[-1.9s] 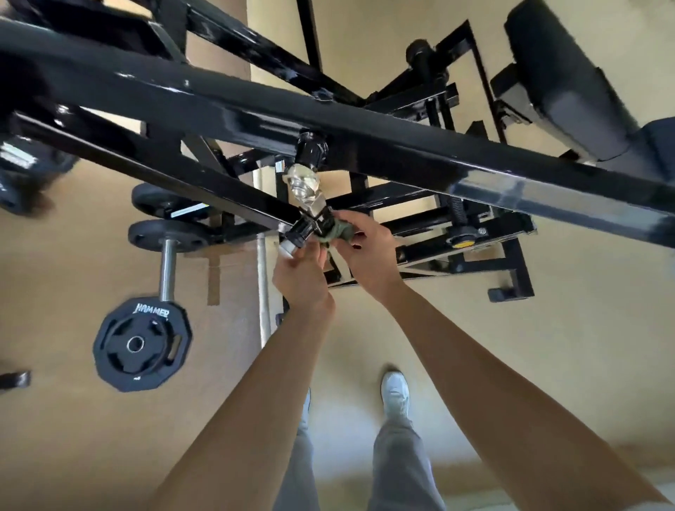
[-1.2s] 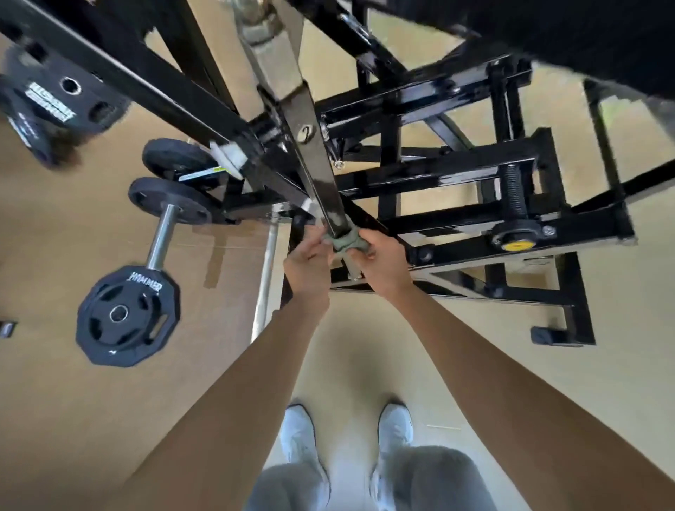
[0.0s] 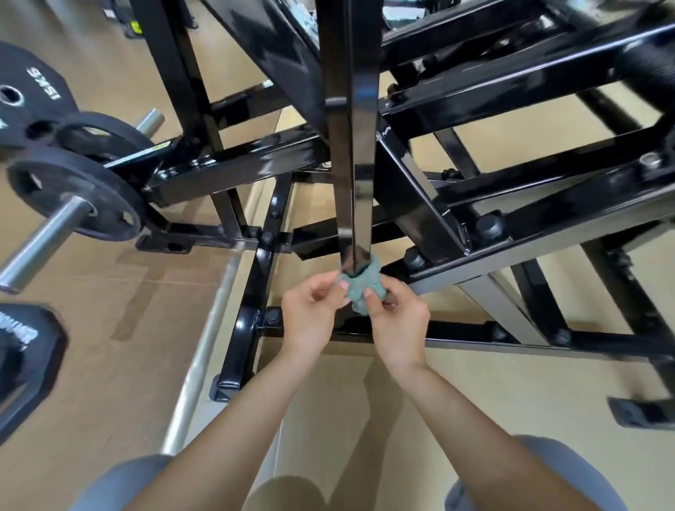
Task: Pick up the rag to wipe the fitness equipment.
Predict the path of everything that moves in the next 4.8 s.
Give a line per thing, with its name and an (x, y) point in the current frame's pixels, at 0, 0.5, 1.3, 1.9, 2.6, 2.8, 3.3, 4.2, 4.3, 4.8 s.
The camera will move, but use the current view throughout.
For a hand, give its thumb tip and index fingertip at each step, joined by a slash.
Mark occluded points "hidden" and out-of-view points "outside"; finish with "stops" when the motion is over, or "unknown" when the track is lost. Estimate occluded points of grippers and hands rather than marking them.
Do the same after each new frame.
small green rag: (364, 284) (370, 242) (412, 161) (440, 213) (428, 212) (447, 235) (424, 208) (478, 324) (506, 342) (531, 332)
left hand: (342, 284)/(342, 273) (348, 250)/(351, 239) (366, 212)/(349, 182) (355, 232)/(343, 206) (350, 237)/(340, 217) (351, 238)/(339, 219) (350, 243)/(333, 243) (461, 311)/(470, 292) (492, 321)/(500, 306) (485, 339)/(484, 338)
right hand: (370, 291)/(370, 277) (371, 259)/(377, 234) (418, 181)/(413, 148) (442, 243)/(446, 213) (424, 252)/(427, 230) (447, 272)/(444, 257) (422, 241)/(421, 221) (512, 290)/(507, 279) (520, 292)/(517, 283) (586, 300)/(590, 282)

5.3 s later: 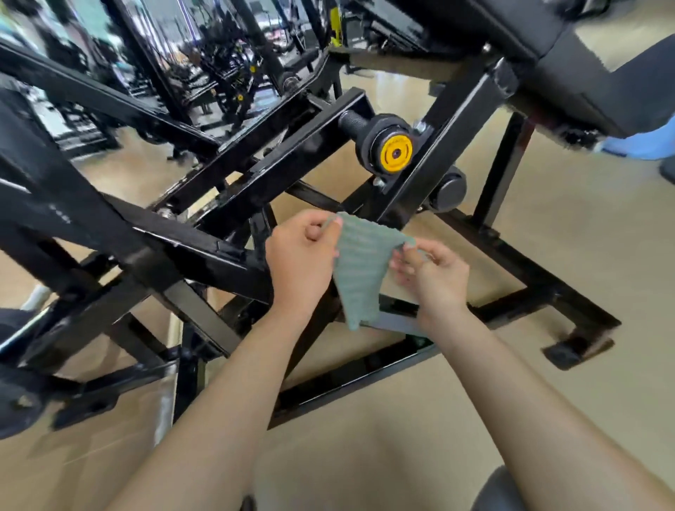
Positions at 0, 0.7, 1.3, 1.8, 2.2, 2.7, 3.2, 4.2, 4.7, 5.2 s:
small green rag: (362, 263) (393, 232) (451, 154) (462, 145) (405, 226) (355, 275) (344, 334) (306, 385) (273, 386) (261, 399)
left hand: (336, 218)/(339, 218) (378, 240)/(383, 209) (439, 155)/(426, 101) (459, 138)/(454, 68) (391, 208)/(409, 177) (351, 273)/(345, 229) (327, 333)/(327, 325) (287, 384)/(289, 376) (250, 381)/(249, 377) (245, 384)/(248, 381)
right hand: (405, 245)/(403, 243) (402, 239)/(417, 208) (472, 156)/(497, 113) (466, 155)/(502, 106) (413, 243)/(428, 203) (358, 303)/(370, 262) (354, 329)/(356, 322) (312, 380)/(312, 373) (292, 375)/(298, 367) (281, 382)/(283, 381)

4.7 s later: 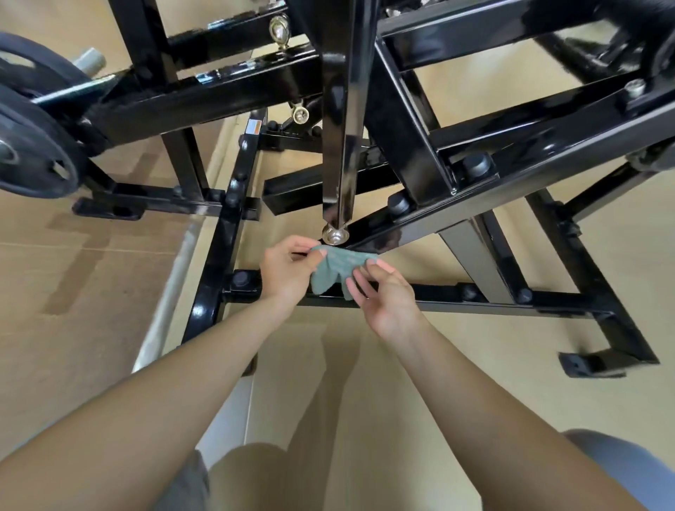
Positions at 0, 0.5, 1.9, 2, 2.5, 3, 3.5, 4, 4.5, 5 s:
small green rag: (337, 268) (316, 275) (323, 265) (315, 270) (246, 293) (226, 287) (206, 322) (210, 271) (231, 216) (230, 233)
left hand: (320, 253)/(320, 248) (307, 254)/(311, 253) (321, 266)/(317, 240) (309, 269)/(307, 250) (257, 275)/(261, 272) (224, 282)/(225, 281) (205, 327)/(215, 313) (212, 273)/(206, 264) (230, 220)/(227, 211) (230, 238)/(229, 231)
right hand: (361, 266)/(364, 262) (342, 269)/(338, 268) (338, 267)/(338, 267) (326, 271)/(325, 273) (259, 287)/(256, 282) (288, 272)/(311, 279) (292, 268)/(308, 282) (295, 268)/(306, 283) (295, 270)/(311, 293) (293, 269)/(307, 288)

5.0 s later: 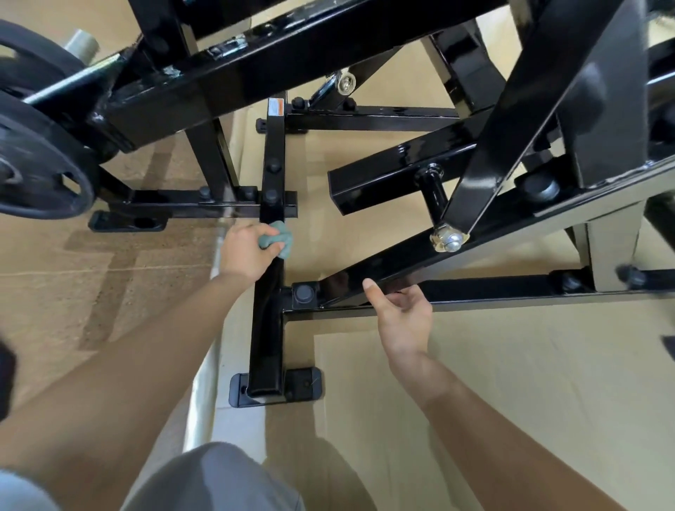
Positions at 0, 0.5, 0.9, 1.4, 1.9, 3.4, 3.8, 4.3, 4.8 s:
small green rag: (277, 239) (272, 316) (295, 397) (450, 319) (435, 303) (544, 302) (515, 308) (401, 320) (306, 328)
left hand: (278, 244)/(276, 236) (274, 327)/(272, 315) (302, 398)/(299, 388) (391, 314)/(388, 304) (406, 276)/(378, 259) (402, 278)/(375, 263) (404, 278)/(377, 263) (327, 313)/(331, 279) (278, 344)/(293, 285)
right hand: (370, 279)/(387, 300) (369, 278)/(385, 291) (362, 326)/(368, 320) (452, 313)/(455, 308) (436, 306)/(430, 284) (544, 306)/(548, 301) (513, 306)/(530, 311) (398, 318)/(418, 323) (307, 329)/(318, 324)

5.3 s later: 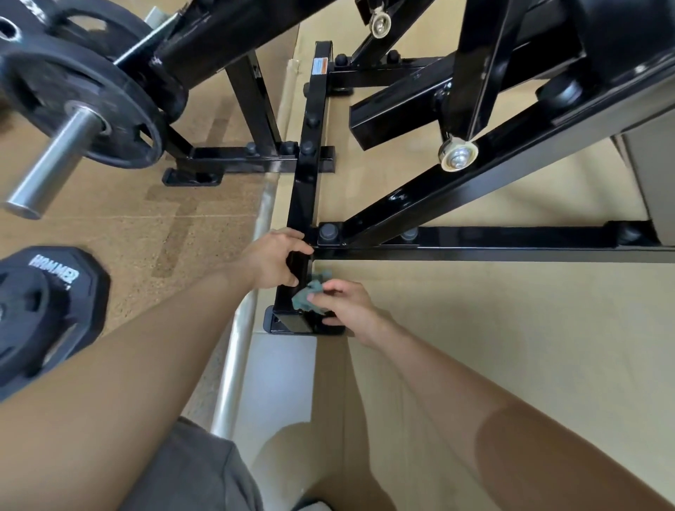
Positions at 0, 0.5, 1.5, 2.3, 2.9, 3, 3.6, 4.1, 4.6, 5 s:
small green rag: (311, 297) (317, 335) (348, 269) (417, 271) (474, 270) (475, 269) (531, 269) (508, 265) (572, 265) (638, 267)
left hand: (294, 282)/(311, 247) (296, 282)/(313, 253) (313, 258)/(331, 224) (377, 257)/(387, 259) (429, 218)/(409, 189) (427, 215)/(408, 188) (426, 216)/(408, 192) (430, 205)/(410, 189) (450, 208)/(441, 199) (584, 277)/(571, 242)
right hand: (307, 299)/(311, 294) (313, 340)/(319, 323) (355, 267)/(351, 260) (428, 266)/(413, 259) (495, 256)/(479, 256) (497, 255)/(481, 255) (545, 263)/(536, 259) (526, 257)/(500, 253) (586, 262)/(571, 256) (655, 264)/(641, 259)

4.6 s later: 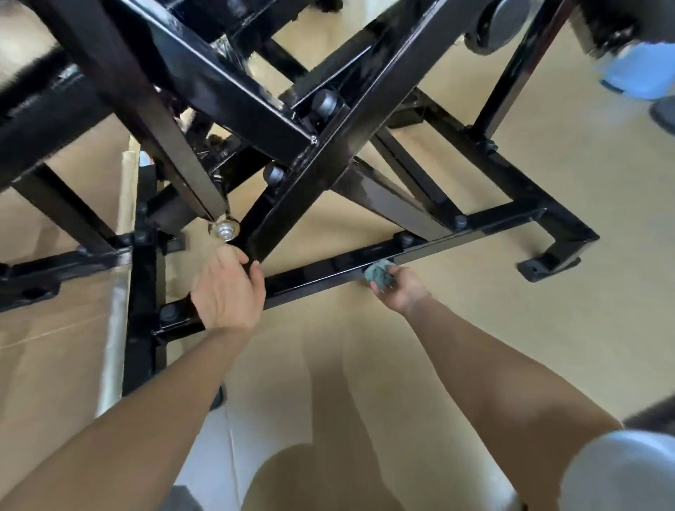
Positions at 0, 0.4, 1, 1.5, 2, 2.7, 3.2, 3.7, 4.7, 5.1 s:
small green rag: (380, 274) (425, 260) (443, 256) (450, 255) (492, 241) (517, 212) (445, 220) (411, 198) (476, 224) (509, 188)
left hand: (253, 265)/(240, 261) (381, 282)/(367, 259) (400, 285)/(378, 255) (401, 279)/(382, 256) (404, 285)/(388, 252) (417, 289)/(403, 254) (392, 208)/(397, 186) (383, 199)/(390, 191) (468, 225)/(468, 203) (507, 180)/(503, 166)
right hand: (385, 269)/(379, 267) (432, 255)/(426, 253) (447, 253)/(446, 247) (467, 248)/(456, 246) (518, 231)/(496, 231) (511, 224)/(517, 200) (450, 234)/(436, 209) (407, 208)/(402, 185) (471, 219)/(480, 230) (514, 166)/(511, 178)

